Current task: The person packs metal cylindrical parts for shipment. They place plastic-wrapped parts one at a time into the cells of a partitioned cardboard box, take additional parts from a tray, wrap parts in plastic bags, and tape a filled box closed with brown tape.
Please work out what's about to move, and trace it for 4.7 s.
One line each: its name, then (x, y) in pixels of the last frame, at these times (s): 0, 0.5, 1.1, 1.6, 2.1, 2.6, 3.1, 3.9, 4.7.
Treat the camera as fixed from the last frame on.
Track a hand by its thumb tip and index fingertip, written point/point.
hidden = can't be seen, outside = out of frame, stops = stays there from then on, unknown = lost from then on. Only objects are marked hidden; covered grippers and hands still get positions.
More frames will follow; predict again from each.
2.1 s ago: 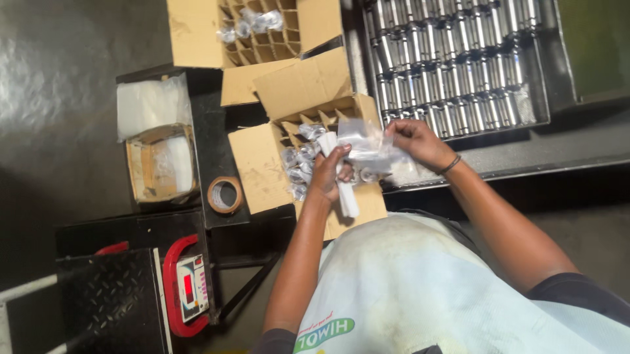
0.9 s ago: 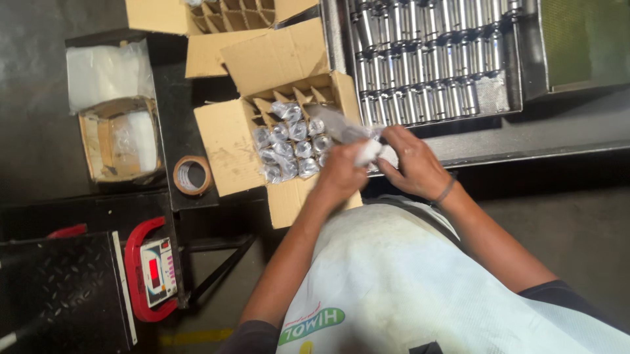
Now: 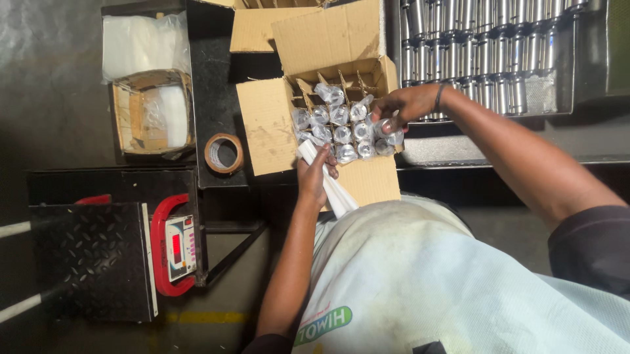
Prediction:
bundle of plastic bags: (328, 181) (348, 156) (377, 135) (363, 139) (373, 134) (341, 166) (326, 180) (323, 170) (343, 130)
metal cylinder: (386, 131) hidden hidden hidden hidden hidden (368, 129) hidden hidden
metal cylinder: (519, 96) (519, 96) (519, 96) (513, 96) (449, 146) (390, 156) (373, 90) hidden hidden
clear plastic bag: hidden hidden (404, 133) (389, 124) (391, 114) (379, 145) (373, 90) hidden hidden
left hand: (328, 145)/(328, 150) (347, 136)/(352, 131) (393, 141)/(387, 138) (383, 136)/(373, 139) (389, 132)/(384, 135) (339, 130)/(345, 142) (321, 144)/(324, 151) (326, 150)/(329, 140) (355, 132)/(348, 137)
right hand: (381, 133)/(371, 116) (362, 142)/(366, 130) (406, 146)/(411, 115) (497, 108)/(514, 113) (469, 142)/(442, 152) (395, 152)/(388, 137) (363, 78)/(363, 67) (341, 114)/(351, 113) (445, 113)/(465, 97)

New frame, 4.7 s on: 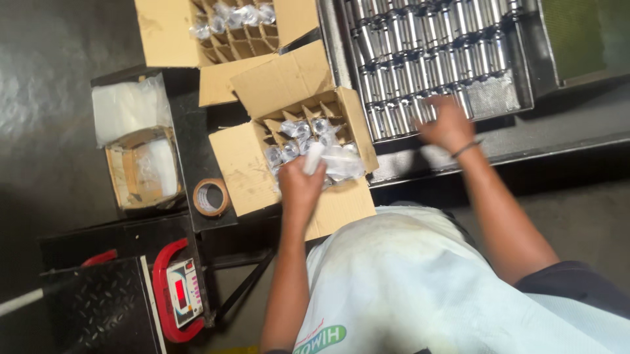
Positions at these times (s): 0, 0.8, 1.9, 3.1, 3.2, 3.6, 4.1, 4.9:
bundle of plastic bags: (314, 158) (327, 179) (315, 186) (332, 157) (337, 158) (318, 193) (313, 199) (313, 201)
metal cylinder: (463, 104) (345, 159) (323, 127) stops
metal cylinder: (446, 105) (446, 105) (446, 105) (419, 137) (380, 152) (366, 185) (350, 114) (349, 112)
clear plastic bag: (341, 161) (344, 159) (325, 125) hidden hidden hidden hidden hidden
clear plastic bag: hidden hidden hidden (354, 137) (356, 134) (359, 178) (345, 110) (351, 110)
left hand: (325, 159)/(320, 164) (338, 155)/(345, 155) (313, 167)/(314, 157) (343, 149)/(339, 153) (349, 153)/(348, 151) (318, 161)/(324, 168) (309, 170)/(315, 176) (310, 173)/(311, 177)
right hand: (414, 124)/(431, 105) (355, 153)/(348, 150) (333, 151)/(333, 145) (436, 133)/(427, 141) (404, 157)/(396, 158) (360, 170)/(351, 167) (343, 116)/(350, 112) (358, 117)/(344, 107)

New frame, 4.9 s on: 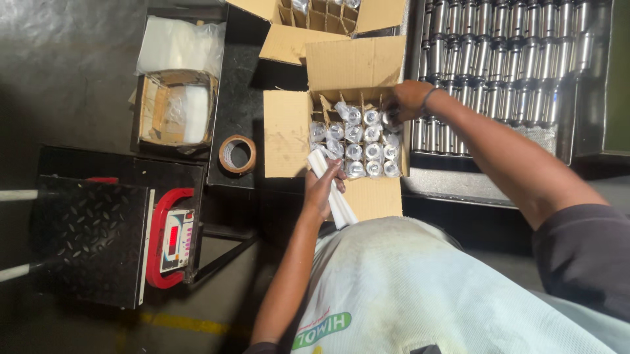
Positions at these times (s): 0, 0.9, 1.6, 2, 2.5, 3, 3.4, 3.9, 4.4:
bundle of plastic bags: (332, 190) (330, 172) (359, 153) (357, 156) (342, 178) (313, 193) (318, 189) (326, 179) (334, 154)
metal cylinder: (476, 139) (476, 139) (476, 139) (460, 139) (380, 184) (340, 117) (343, 114) hidden hidden
clear plastic bag: hidden hidden (361, 140) (374, 143) (374, 179) (338, 117) (346, 116) hidden hidden
left hand: (338, 162)/(337, 166) (336, 154)/(339, 149) (367, 160)/(361, 157) (372, 155)/(363, 159) (346, 151)/(352, 152) (316, 165)/(316, 169) (322, 176)/(329, 173) (344, 155)/(340, 158) (347, 157)/(339, 154)
right hand: (396, 126)/(385, 113) (361, 142)/(365, 135) (420, 159)/(422, 141) (461, 149)/(458, 157) (375, 166)/(366, 164) (336, 113)/(339, 107) (343, 122)/(348, 111) (371, 150)/(378, 148) (445, 152)/(470, 146)

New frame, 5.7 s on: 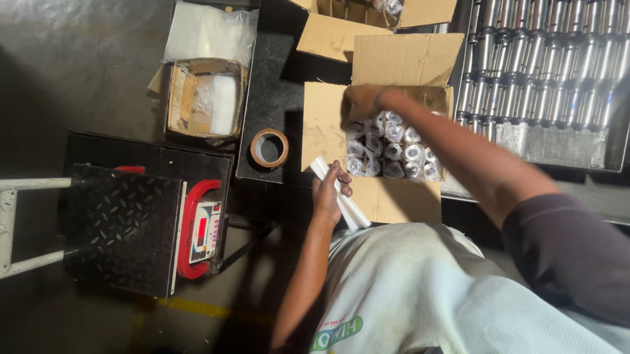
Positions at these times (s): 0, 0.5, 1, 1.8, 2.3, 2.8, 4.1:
bundle of plastic bags: (340, 194) (354, 193) (371, 182) (374, 152) (410, 162) (345, 191) (394, 176)
metal cylinder: (489, 131) (489, 131) (489, 131) (479, 140) (430, 157) (357, 101) (364, 101)
clear plastic bag: hidden hidden hidden (424, 147) (397, 142) (354, 95) (363, 100)
left hand: (337, 163)/(340, 173) (357, 176)/(364, 169) (356, 156)/(360, 149) (394, 149)/(384, 160) (408, 159)/(411, 156) (342, 157)/(346, 167) (417, 164)/(409, 168)
right hand: (355, 119)/(354, 107) (356, 118)/(348, 103) (383, 149)/(384, 148) (463, 149)/(477, 161) (422, 158)/(417, 135) (351, 109)/(354, 91) (421, 174)/(421, 144)

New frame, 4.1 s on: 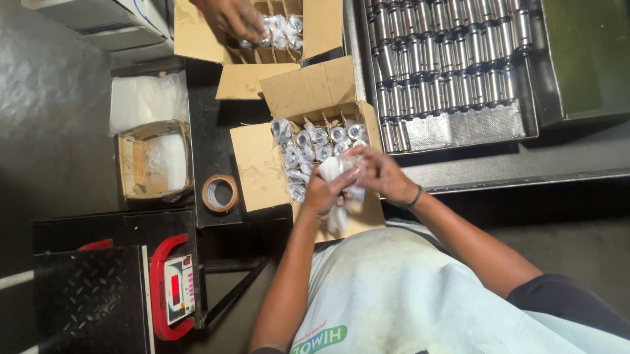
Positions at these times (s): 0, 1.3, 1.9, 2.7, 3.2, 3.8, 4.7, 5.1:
bundle of plastic bags: (336, 189) (317, 194) (308, 209) (323, 172) (320, 172) (319, 195) (326, 193) (320, 171)
metal cylinder: (402, 136) (346, 183) (305, 128) stops
metal cylinder: (389, 138) (389, 138) (389, 138) (398, 136) (403, 135) (354, 176) (324, 124) (324, 124)
clear plastic bag: (352, 169) (345, 178) (310, 124) hidden hidden hidden hidden hidden
clear plastic bag: hidden hidden hidden (344, 161) (340, 158) (348, 173) (324, 124) hidden
clear plastic bag: hidden hidden hidden hidden hidden hidden (360, 170) (311, 154)
left hand: (353, 173)/(348, 178) (323, 166)/(326, 163) (306, 191)/(310, 180) (338, 171)/(333, 174) (332, 163)/(331, 169) (310, 162)/(317, 171) (338, 165)/(338, 165) (332, 167)/(324, 170)
right hand: (358, 181)/(352, 154) (342, 173)/(325, 167) (328, 149)/(327, 116) (377, 162)/(378, 141) (411, 139)/(411, 146) (361, 179)/(352, 165) (363, 161)/(370, 159) (387, 142)/(392, 116)

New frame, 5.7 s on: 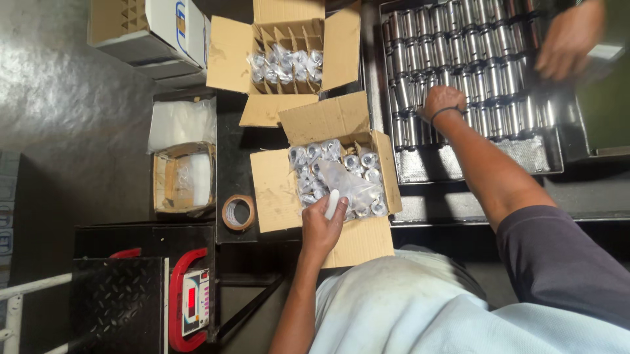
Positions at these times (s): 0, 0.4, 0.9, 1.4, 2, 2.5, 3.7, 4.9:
bundle of plastic bags: (332, 205) (335, 198) (329, 216) (337, 227) (361, 191) (325, 200) (311, 230) (309, 155)
partitioned cardboard box: (340, 179) (340, 179) (340, 179) (340, 179) (340, 179) (340, 179) (351, 181) (360, 184)
metal cylinder: (433, 98) (407, 153) (367, 202) (350, 146) (350, 146) (350, 146) (350, 146) hidden
metal cylinder: hidden hidden hidden (406, 96) (406, 96) (405, 98) (378, 145) hidden
clear plastic bag: (346, 183) (354, 178) (359, 201) (354, 144) hidden hidden hidden hidden
clear plastic bag: hidden hidden hidden hidden (373, 192) (350, 191) (378, 145) hidden
left hand: (345, 198)/(340, 206) (347, 191)/(346, 196) (323, 185)/(328, 192) (339, 208)/(342, 202) (366, 190)/(363, 189) (338, 196)/(329, 200) (320, 201)/(322, 210) (330, 155)/(310, 148)
right hand: (417, 108)/(442, 103) (424, 153)/(418, 166) (373, 206)/(366, 194) (371, 167)/(377, 137) (373, 207)/(368, 185) (400, 111)/(413, 108) (396, 133)/(394, 131) (373, 151)/(363, 139)

